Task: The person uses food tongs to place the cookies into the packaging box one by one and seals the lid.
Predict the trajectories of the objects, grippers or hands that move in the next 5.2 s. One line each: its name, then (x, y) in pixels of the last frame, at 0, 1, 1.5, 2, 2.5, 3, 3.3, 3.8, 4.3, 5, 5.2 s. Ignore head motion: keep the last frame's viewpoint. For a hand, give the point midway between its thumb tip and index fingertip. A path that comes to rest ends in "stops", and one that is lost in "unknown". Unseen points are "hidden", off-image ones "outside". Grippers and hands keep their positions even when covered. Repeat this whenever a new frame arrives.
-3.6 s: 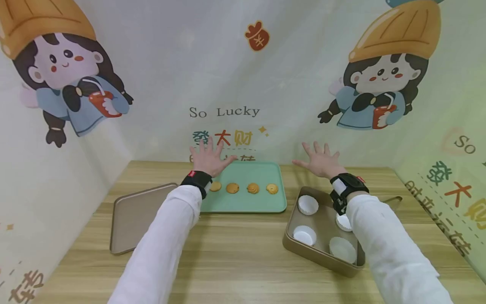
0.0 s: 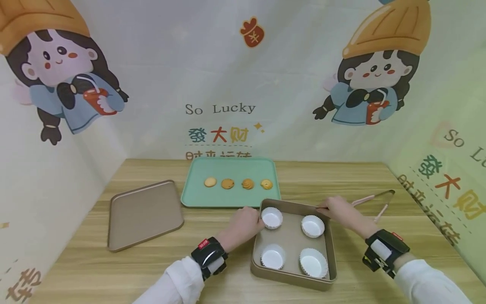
square brown tin box with paper cups: (293, 244) (263, 237) stops
pink-tipped food tongs: (376, 203) (376, 203) (376, 203) (376, 203) (374, 203) (366, 208) (359, 211) (345, 204) (315, 186) (280, 182) (283, 182)
left hand: (251, 218) (222, 219) stops
right hand: (305, 206) (275, 200) (301, 190) (356, 196) (362, 199) (356, 205) (350, 207) (343, 206) (317, 190) (285, 184) (284, 186)

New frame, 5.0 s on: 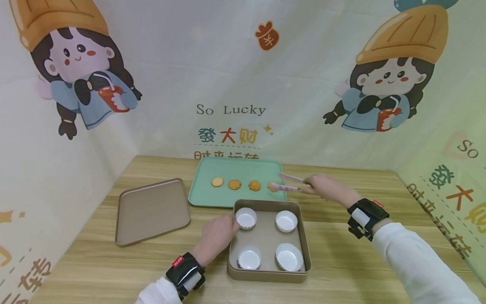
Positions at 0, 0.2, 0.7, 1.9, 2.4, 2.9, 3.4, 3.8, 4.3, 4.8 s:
pink-tipped food tongs: (296, 184) (296, 184) (294, 186) (297, 186) (278, 209) (271, 213) (270, 214) (270, 209) (279, 184) (276, 184)
yellow swirl cookie: (273, 186) (273, 186) (274, 185) (274, 182) (252, 207) (247, 214) (247, 216) (247, 220) stops
right hand: (293, 187) (292, 189) (291, 190) (300, 193) (283, 210) (274, 213) (272, 214) (276, 210) (279, 189) (274, 188)

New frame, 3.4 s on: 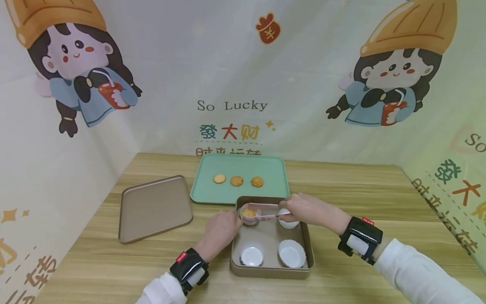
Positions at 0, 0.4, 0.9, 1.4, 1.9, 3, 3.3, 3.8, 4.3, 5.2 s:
pink-tipped food tongs: (272, 211) (272, 207) (281, 180) (278, 181) (273, 181) (282, 177) (291, 187) (311, 209) (313, 216) (306, 214)
golden-brown swirl cookie: (257, 182) (257, 182) (257, 182) (257, 182) (256, 181) (262, 173) (270, 182) (287, 205) (289, 213) (285, 217)
right hand: (274, 211) (278, 207) (281, 186) (276, 185) (272, 185) (284, 181) (294, 192) (313, 212) (312, 216) (305, 215)

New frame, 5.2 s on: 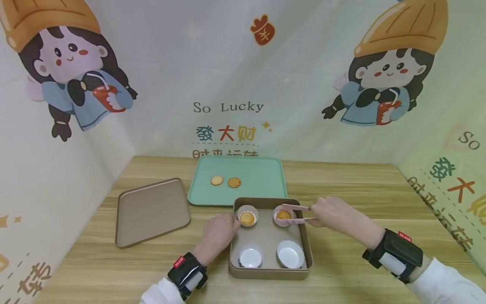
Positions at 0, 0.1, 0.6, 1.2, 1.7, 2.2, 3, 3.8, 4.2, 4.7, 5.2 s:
pink-tipped food tongs: (304, 215) (304, 214) (291, 196) (262, 179) (254, 178) (252, 180) (251, 180) (268, 179) (280, 193) (288, 234) (278, 251)
brown chocolate chip cookie: (234, 182) (234, 182) (234, 182) (234, 182) (234, 182) (234, 182) (234, 181) (249, 176) (255, 190) (256, 231) (251, 253)
right hand: (303, 215) (303, 215) (292, 200) (261, 184) (251, 182) (247, 182) (247, 183) (268, 184) (283, 198) (292, 231) (286, 247)

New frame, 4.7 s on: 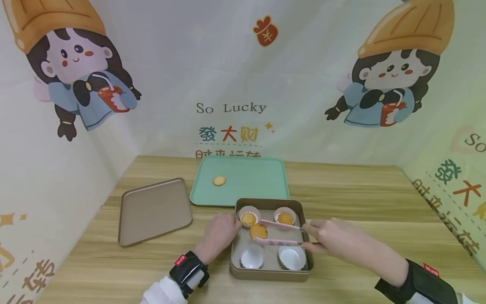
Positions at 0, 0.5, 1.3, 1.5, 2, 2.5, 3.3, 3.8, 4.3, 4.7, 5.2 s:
pink-tipped food tongs: (290, 235) (280, 252) (279, 249) (283, 231) (263, 185) (245, 176) (237, 179) (237, 180) (248, 179) (260, 177) (277, 190)
brown chocolate chip cookie: (258, 232) (253, 254) (252, 258) stops
pale round cookie: (219, 181) (219, 181) (219, 181) (219, 181) (219, 181) (219, 181) (220, 180) (221, 179) (229, 178) (239, 174) (252, 185)
right hand: (294, 233) (288, 248) (285, 243) (288, 229) (262, 191) (243, 182) (233, 182) (235, 181) (247, 181) (260, 181) (279, 194)

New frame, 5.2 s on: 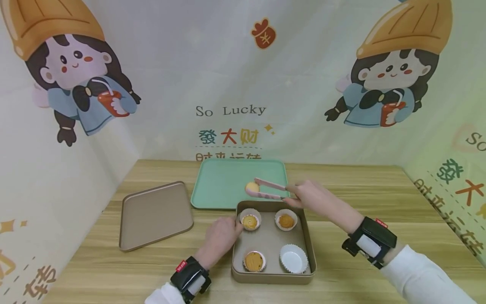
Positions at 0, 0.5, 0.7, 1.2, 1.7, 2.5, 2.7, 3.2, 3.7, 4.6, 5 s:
pink-tipped food tongs: (277, 192) (306, 219) (314, 230) (321, 251) (318, 252) (336, 206) (344, 197) (342, 189) (341, 196) (343, 205) (343, 205)
pale round cookie: (252, 187) (276, 213) (282, 226) (292, 251) (292, 255) stops
right hand: (279, 196) (307, 220) (314, 230) (322, 247) (319, 248) (331, 213) (337, 204) (335, 195) (331, 195) (310, 206) (298, 226)

